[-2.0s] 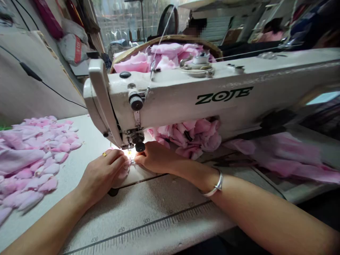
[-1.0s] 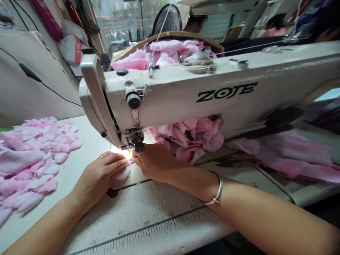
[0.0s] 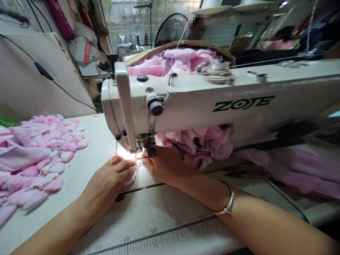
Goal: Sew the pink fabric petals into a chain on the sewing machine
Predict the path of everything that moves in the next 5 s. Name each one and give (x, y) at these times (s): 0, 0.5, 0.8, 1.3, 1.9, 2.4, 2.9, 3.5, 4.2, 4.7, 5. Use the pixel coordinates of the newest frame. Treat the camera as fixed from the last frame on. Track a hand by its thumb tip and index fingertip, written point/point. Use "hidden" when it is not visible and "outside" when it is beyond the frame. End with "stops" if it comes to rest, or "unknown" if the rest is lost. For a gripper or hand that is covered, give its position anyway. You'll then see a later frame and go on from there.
pink fabric flower: (129, 169) (129, 168) (130, 167) (130, 167) (127, 166) (122, 162) (128, 165) (131, 166) (126, 162) (122, 160) (122, 159)
left hand: (134, 174)/(139, 170) (134, 175)/(139, 170) (134, 176)/(141, 168) (134, 175)/(140, 169) (135, 175)/(140, 169) (135, 176)/(139, 170) (130, 165)/(134, 164) (131, 164)/(135, 165) (135, 173)/(138, 166) (129, 176)/(140, 166) (130, 176)/(141, 165)
right hand: (145, 158)/(147, 162) (148, 157)/(150, 158) (146, 157)/(148, 157) (147, 157)/(148, 158) (148, 158)/(149, 162) (147, 159)/(150, 160) (149, 156)/(150, 156) (148, 160)/(150, 160) (148, 159)/(150, 159) (154, 160)/(151, 162) (155, 160)/(152, 164)

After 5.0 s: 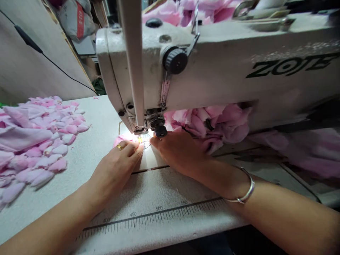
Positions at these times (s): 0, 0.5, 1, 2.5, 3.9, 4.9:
pink fabric flower: (126, 142) (126, 138) (132, 145) (127, 141) (131, 139) (127, 136)
left hand: (134, 159)/(145, 148) (136, 153)/(145, 147) (138, 145)/(136, 145) (136, 155)/(140, 154) (139, 147)/(140, 148) (135, 152)/(143, 146)

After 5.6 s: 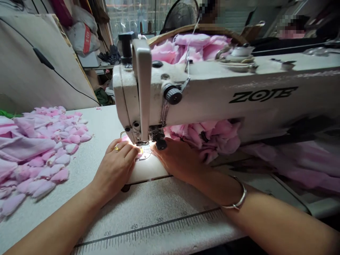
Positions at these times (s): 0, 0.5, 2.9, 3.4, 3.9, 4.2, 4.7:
pink fabric flower: (133, 148) (134, 157) (129, 148) stops
metal tweezers: hidden hidden hidden hidden hidden (145, 209) (154, 170)
left hand: (134, 156)/(138, 155) (134, 150)/(129, 158) (138, 162)/(143, 157) (100, 170)/(111, 163) (64, 178)/(75, 173) (89, 175)/(91, 165) (144, 165)/(141, 157)
right hand: (159, 150)/(158, 153) (146, 160)/(141, 157) (153, 171)/(149, 174) unknown

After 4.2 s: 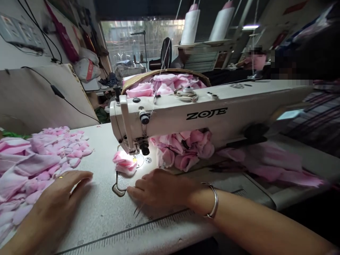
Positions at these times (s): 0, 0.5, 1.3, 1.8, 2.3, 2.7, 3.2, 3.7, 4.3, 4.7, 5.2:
small folded pink petal: hidden (132, 169) (134, 176) (134, 173) (129, 166) (129, 165) (130, 168) (138, 162) (136, 167) stops
metal tweezers: (138, 209) (144, 173) (145, 168) (145, 169) (138, 166) (138, 165) (139, 166) (150, 162) (148, 172) (152, 169) (165, 178)
left hand: (90, 183)/(92, 175) (135, 169)/(134, 164) (134, 175)/(136, 175) (135, 173)/(137, 173) (130, 165)/(133, 169) (130, 164)/(133, 166) (130, 166)/(132, 168) (131, 168)/(133, 166) (129, 165)/(129, 166) (132, 166)/(132, 167) (133, 168)/(138, 165)
right hand: (141, 192)/(138, 193) (133, 175)/(136, 172) (137, 173)/(141, 176) (137, 170)/(140, 173) (142, 169)/(133, 160) (142, 165)/(139, 168) (143, 166)/(142, 169) (152, 163)/(154, 167) (149, 171)/(151, 177) (145, 166)/(150, 173) (143, 165)/(148, 173)

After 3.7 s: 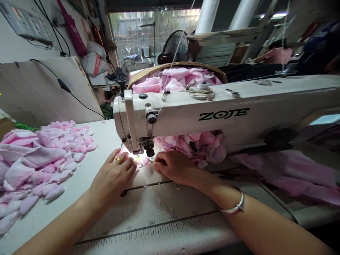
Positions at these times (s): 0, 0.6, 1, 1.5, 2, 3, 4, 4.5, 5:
metal tweezers: (154, 163) (151, 173) (155, 171) (168, 181) (168, 181) (166, 178) (144, 166) stops
right hand: (156, 164)/(157, 168) (152, 172)/(154, 179) (148, 167)/(153, 174) (146, 165)/(151, 174) (149, 166)/(154, 173) (146, 163)/(149, 172) (150, 165)/(150, 167) (151, 167)/(153, 170) (154, 164)/(153, 168)

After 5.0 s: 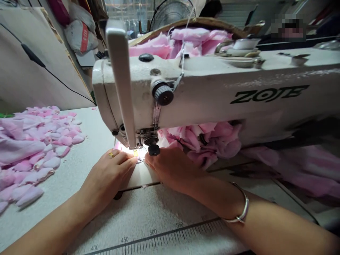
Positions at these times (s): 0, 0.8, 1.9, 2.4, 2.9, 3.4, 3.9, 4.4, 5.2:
pink fabric flower: (123, 150) (124, 150) (123, 150) (125, 155) (126, 153) (125, 154) (127, 152) (126, 158) (126, 152)
metal tweezers: (142, 160) (143, 159) (139, 159) (140, 167) (139, 162) (139, 167) (140, 162) (139, 166) (141, 162)
left hand: (133, 166)/(138, 162) (132, 169)/(141, 160) (127, 159)/(129, 159) (133, 167)/(137, 165) (132, 163)/(135, 162) (134, 164)/(135, 163) (131, 160)/(131, 163) (127, 162)/(131, 160) (132, 161)/(132, 160)
right hand: (154, 159)/(152, 163) (156, 159)/(153, 162) (145, 159)/(147, 160) (144, 167)/(148, 169) (147, 163)/(148, 165) (142, 168)/(147, 169) (146, 161)/(148, 164) (144, 167)/(147, 169) (151, 160)/(149, 164)

